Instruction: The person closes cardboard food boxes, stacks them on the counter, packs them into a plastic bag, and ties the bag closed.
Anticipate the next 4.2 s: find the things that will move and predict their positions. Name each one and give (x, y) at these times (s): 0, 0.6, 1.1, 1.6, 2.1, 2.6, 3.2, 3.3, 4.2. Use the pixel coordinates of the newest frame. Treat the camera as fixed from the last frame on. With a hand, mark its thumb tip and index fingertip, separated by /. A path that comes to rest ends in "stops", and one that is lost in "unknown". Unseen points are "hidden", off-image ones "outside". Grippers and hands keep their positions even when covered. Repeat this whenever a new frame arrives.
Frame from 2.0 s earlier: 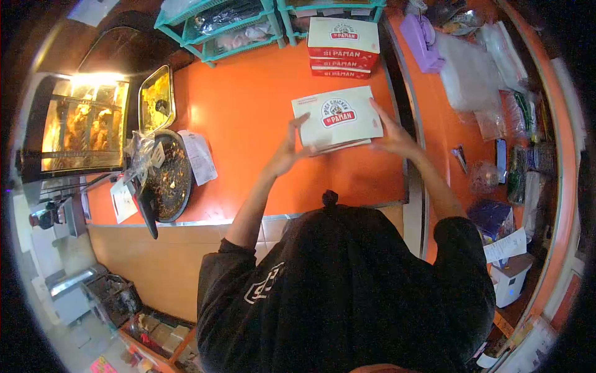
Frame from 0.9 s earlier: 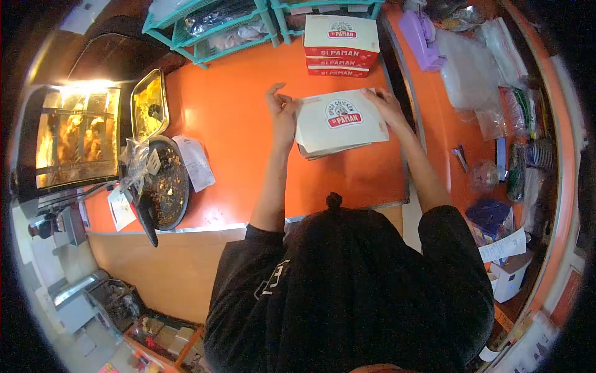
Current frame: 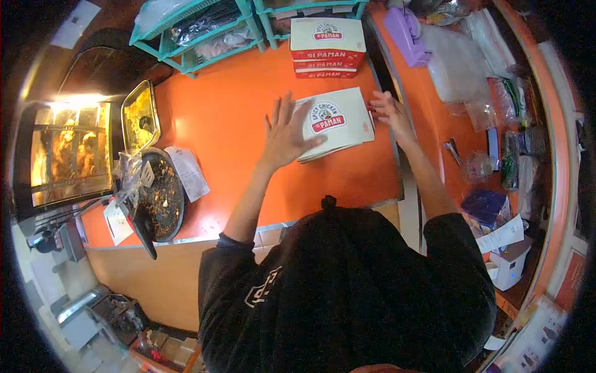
stack of cream and red food boxes: (332, 123) (333, 125) (334, 122) (330, 121) (336, 120) (337, 120) (331, 119) (332, 120) (350, 107)
left hand: (318, 135)/(302, 100) (319, 149)/(318, 107) (321, 148)/(327, 120) (328, 150)/(340, 126) (334, 149)/(340, 125) (334, 148)/(341, 124) (324, 147)/(340, 126) (316, 147)/(341, 133) (463, 118)/(470, 105)
right hand: (379, 96)/(367, 101) (363, 148)/(351, 102) (364, 137)/(352, 110) (357, 129)/(362, 100) (416, 42)/(418, 47) (425, 63)/(425, 66) (344, 140)/(340, 150) (344, 142)/(343, 149) (469, 96)/(470, 98)

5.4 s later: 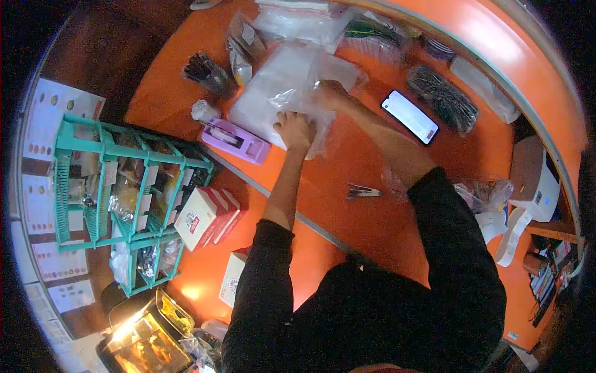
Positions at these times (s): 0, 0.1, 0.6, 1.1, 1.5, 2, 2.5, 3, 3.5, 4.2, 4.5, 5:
large clear plastic bag: (293, 95) (292, 95) (297, 100) (296, 104) (301, 109) (297, 104) (305, 104) (371, 292) (311, 300) (256, 360) (265, 361) (259, 350)
left hand: (313, 121)/(300, 115) (306, 117)/(295, 117) (317, 130)/(300, 120) (307, 125)/(296, 114) (311, 126)/(287, 115) (313, 127)/(296, 111) (317, 131)/(299, 117) (337, 247)/(324, 201) (307, 307)/(298, 299) outside/(241, 368) (243, 361)/(240, 358) (237, 350)/(233, 347)
right hand: (311, 104)/(315, 95) (314, 107)/(315, 100) (319, 115)/(317, 107) (316, 114)/(315, 112) (318, 117)/(320, 112) (313, 120)/(314, 116) (323, 107)/(326, 110) (373, 364)/(382, 352) (304, 345)/(304, 340) (267, 328)/(263, 323) (260, 339)/(254, 330) (256, 335)/(253, 329)

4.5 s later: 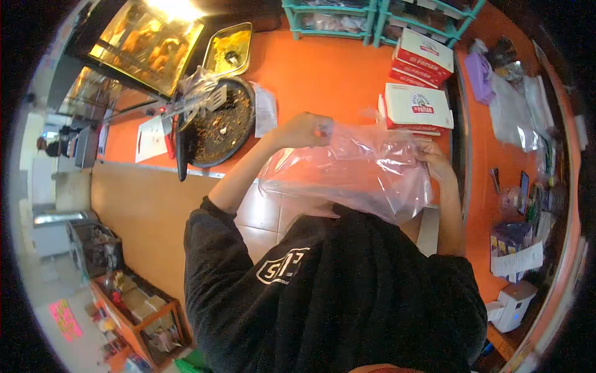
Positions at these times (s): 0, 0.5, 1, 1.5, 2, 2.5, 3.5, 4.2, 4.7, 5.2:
stack of cream and red food boxes: (417, 108) (417, 108) (417, 108) (417, 108) (417, 108) (417, 108) (417, 108) (417, 108) (417, 108) (411, 95)
large clear plastic bag: (352, 170) (356, 156) (328, 161) (375, 137) (387, 151) (377, 184) (383, 165) (379, 167) (386, 171) (366, 173)
left hand: (327, 141)/(327, 135) (325, 127)/(324, 120) (364, 155)/(357, 155) (324, 161)/(328, 172) (370, 109)/(377, 92) (326, 129)/(336, 128) (387, 137)/(396, 131) (383, 169)/(391, 144) (380, 170)/(392, 149) (386, 72)/(391, 82)
right hand: (414, 147)/(408, 137) (408, 141)/(401, 135) (370, 167)/(369, 163) (447, 102)/(446, 97) (457, 110)/(450, 92) (458, 162)/(449, 166) (424, 171)/(416, 155) (419, 181)/(416, 167) (438, 157)/(428, 159) (446, 104)/(426, 99)

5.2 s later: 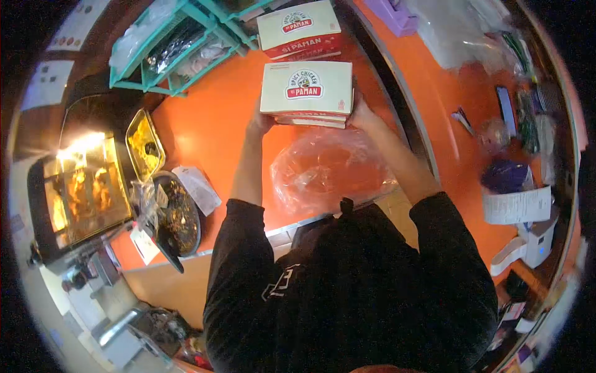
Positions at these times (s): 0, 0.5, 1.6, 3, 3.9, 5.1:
stack of cream and red food boxes: (307, 92) (347, 156) (383, 145) stops
stack of cream and red food boxes: (300, 31) (300, 31) (299, 32) (307, 181) (327, 163) (327, 163)
large clear plastic bag: (331, 171) (331, 171) (331, 171) (331, 171) (301, 178) (347, 200)
left hand: (264, 90)/(280, 90) (284, 112)/(307, 121) (254, 30)/(276, 29) (306, 137)/(318, 142) (282, 174)/(288, 162) (316, 218)/(318, 208)
right hand: (353, 76)/(328, 84) (380, 190)/(377, 172) (331, 14)/(324, 24) (347, 206)/(330, 188) (335, 194)/(312, 188) (402, 182)/(405, 173)

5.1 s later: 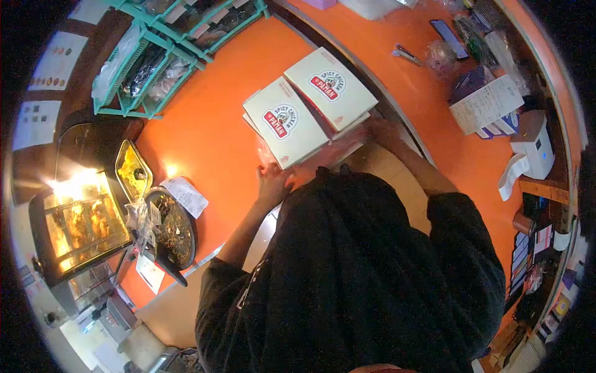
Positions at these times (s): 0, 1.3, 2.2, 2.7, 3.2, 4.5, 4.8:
large clear plastic bag: (317, 157) (272, 154) (268, 148) (270, 144) (304, 128) (310, 116) (316, 118)
left hand: (292, 182)/(291, 171) (250, 122)/(257, 113) (237, 115)/(232, 111) (243, 117)/(241, 118) (272, 137)/(256, 137) (283, 166)/(280, 157) (301, 182)/(299, 183)
right hand: (367, 127)/(368, 119) (322, 69)/(323, 64) (333, 64)/(331, 66) (347, 71)/(340, 79) (342, 71)/(337, 73) (367, 99)/(369, 105) (383, 123)/(382, 126)

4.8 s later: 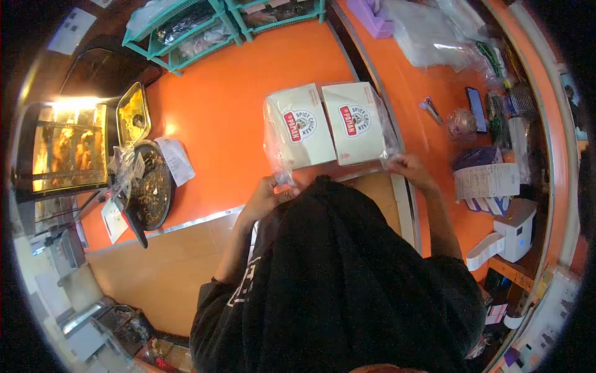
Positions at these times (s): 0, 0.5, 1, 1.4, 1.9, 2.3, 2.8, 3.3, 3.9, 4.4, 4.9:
stack of cream and red food boxes: (355, 123) (354, 124) (347, 96) (295, 73) stops
stack of cream and red food boxes: (302, 127) (301, 128) (288, 107) (274, 107) stops
large clear plastic bag: (328, 135) (322, 125) (311, 93) (277, 71) (245, 95) (245, 95) (245, 95) (245, 95) (272, 74) (247, 72) (245, 76)
small translucent white plastic packet: hidden hidden hidden hidden (143, 15) (145, 13) (116, 20) (131, 6) outside hidden hidden
left hand: (297, 193)/(294, 193) (192, 133)/(228, 106) (100, 63)/(177, 28) (131, 80)/(180, 47) (105, 79)/(110, 70) (100, 57)/(103, 53) (112, 22)/(111, 21) (144, 24)/(144, 21) (189, 74)/(172, 57) (161, 79)/(156, 54) (161, 82)/(165, 65)
right hand: (389, 167)/(387, 169) (440, 90)/(424, 90) outside outside (136, 15)/(139, 9) (141, 4)/(142, 1) (98, 20)/(101, 20) outside outside (211, 123)/(209, 121) (219, 112)/(217, 110)

